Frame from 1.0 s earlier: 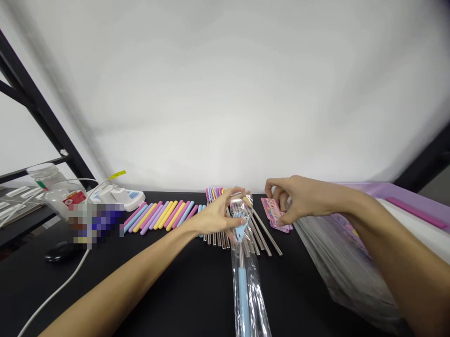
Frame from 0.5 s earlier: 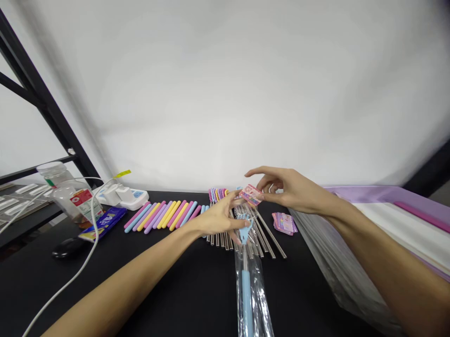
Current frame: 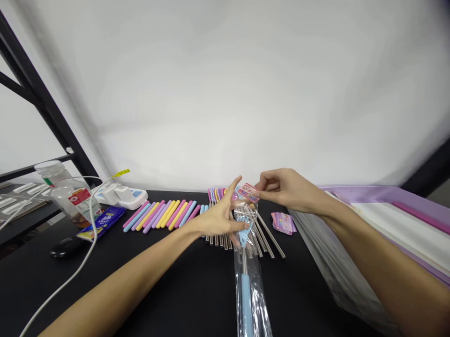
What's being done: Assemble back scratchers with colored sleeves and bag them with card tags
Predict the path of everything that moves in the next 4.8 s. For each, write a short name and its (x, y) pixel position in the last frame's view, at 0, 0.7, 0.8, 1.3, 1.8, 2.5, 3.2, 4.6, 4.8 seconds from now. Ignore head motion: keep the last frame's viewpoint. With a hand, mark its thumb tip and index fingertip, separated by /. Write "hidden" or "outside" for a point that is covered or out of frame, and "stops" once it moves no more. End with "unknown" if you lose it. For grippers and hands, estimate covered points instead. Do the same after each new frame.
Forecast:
blue back scratcher in clear bag: (246, 280) (234, 275) (233, 275) (233, 274) (233, 274) (235, 272) stops
pink card tag: (249, 193) (257, 186) (256, 189) (257, 194) (256, 189) (255, 187) (258, 192) (253, 198) (251, 198)
left hand: (252, 228)/(240, 176) (255, 227)/(249, 191) (255, 227)/(247, 188) (254, 226)/(246, 193) (254, 226)/(250, 199) (256, 222)/(251, 194) (255, 219)/(248, 192) (255, 219)/(248, 194) (256, 220)/(252, 200)
right hand: (253, 193)/(261, 196) (260, 189)/(265, 187) (259, 190)/(265, 188) (261, 195)/(264, 193) (260, 192)/(254, 188) (257, 188)/(254, 184) (258, 196)/(255, 196) (252, 193)/(246, 191) (252, 194)/(248, 191)

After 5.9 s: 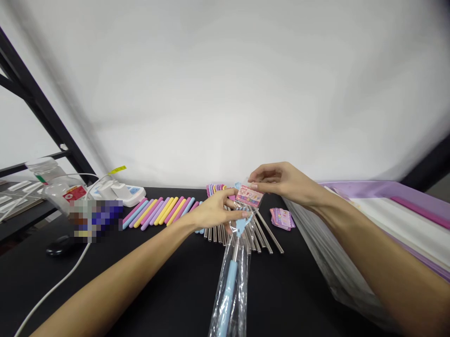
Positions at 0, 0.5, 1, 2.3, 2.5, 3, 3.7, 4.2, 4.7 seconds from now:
blue back scratcher in clear bag: (232, 269) (233, 267) (233, 268) (422, 259) (410, 244) (367, 209) stops
pink card tag: (249, 197) (249, 194) (249, 195) (345, 187) (348, 187) (344, 187) stops
light blue handle sleeve: (201, 231) (201, 231) (201, 231) (201, 231) (201, 231) (201, 231) (201, 231) (201, 231) (202, 219)
left hand: (255, 216)/(253, 202) (254, 214)/(254, 202) (255, 214)/(255, 200) (386, 232)/(388, 230) (374, 222)/(375, 225) (260, 202)/(260, 206) (183, 197)/(190, 198) (184, 211)/(191, 210) (195, 217)/(201, 212)
right hand: (251, 188)/(251, 186) (256, 170)/(256, 182) (253, 191)/(257, 184) (389, 232)/(384, 224) (374, 212)/(372, 209) (291, 207)/(289, 206) (261, 205)/(255, 201) (259, 206)/(253, 201) (249, 209)/(245, 202)

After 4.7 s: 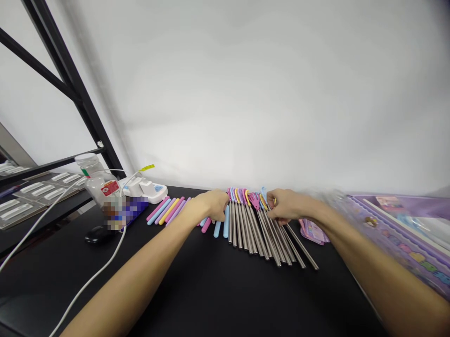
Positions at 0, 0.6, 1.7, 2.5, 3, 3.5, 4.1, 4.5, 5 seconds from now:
light blue handle sleeve: (226, 222) (230, 227) (234, 214) (231, 195) (234, 198) (231, 198) (232, 193) (234, 198) (236, 202)
metal back scratcher with blue claw: (277, 225) (279, 183) (293, 180) (276, 196) (269, 199) (261, 199) (266, 198) (268, 198) (272, 202)
left hand: (218, 219)/(224, 215) (233, 227)/(251, 219) (254, 211)/(252, 207) (247, 203)/(236, 199) (251, 204)/(244, 210) (248, 208)/(243, 205) (248, 200)/(237, 206) (257, 204)/(250, 207) (255, 209)/(252, 206)
right hand: (275, 216)/(270, 208) (274, 178)/(274, 176) (279, 193)/(280, 187) (284, 207)/(297, 217) (269, 207)/(275, 215) (265, 204)/(273, 213) (268, 203)/(272, 212) (268, 201)/(269, 208) (271, 207)/(273, 211)

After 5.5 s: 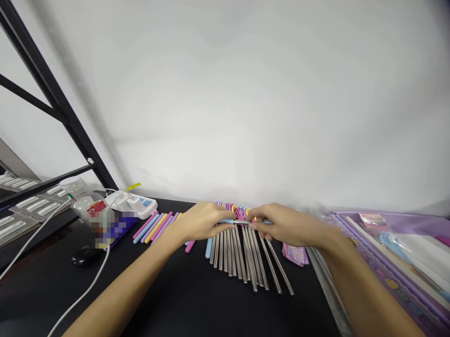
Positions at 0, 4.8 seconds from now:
light blue handle sleeve: (223, 221) (223, 235)
metal back scratcher with blue claw: (249, 222) (261, 232)
right hand: (249, 225)/(252, 233) (265, 240)/(263, 239)

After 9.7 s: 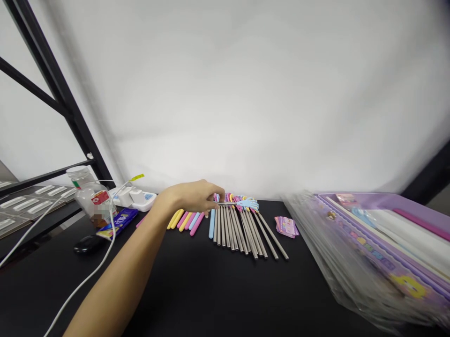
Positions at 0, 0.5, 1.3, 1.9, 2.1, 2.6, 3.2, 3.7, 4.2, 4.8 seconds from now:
light blue handle sleeve: (200, 201) (209, 197) hidden hidden (156, 186) (148, 180) (161, 185) (192, 189) (224, 193) (208, 192)
metal back scratcher with blue claw: (237, 203) (250, 199) (245, 197) (244, 195) (245, 194) (248, 188) (255, 188) (250, 189) (259, 193) (254, 194)
left hand: (218, 205)/(221, 207) (232, 204)/(233, 201) (198, 204)/(197, 202) (204, 198)/(197, 196) (225, 200)/(228, 194) (213, 191)/(200, 194) (217, 188)/(207, 197) (214, 188)/(206, 195) (239, 196)/(234, 203) (232, 188)/(227, 194)

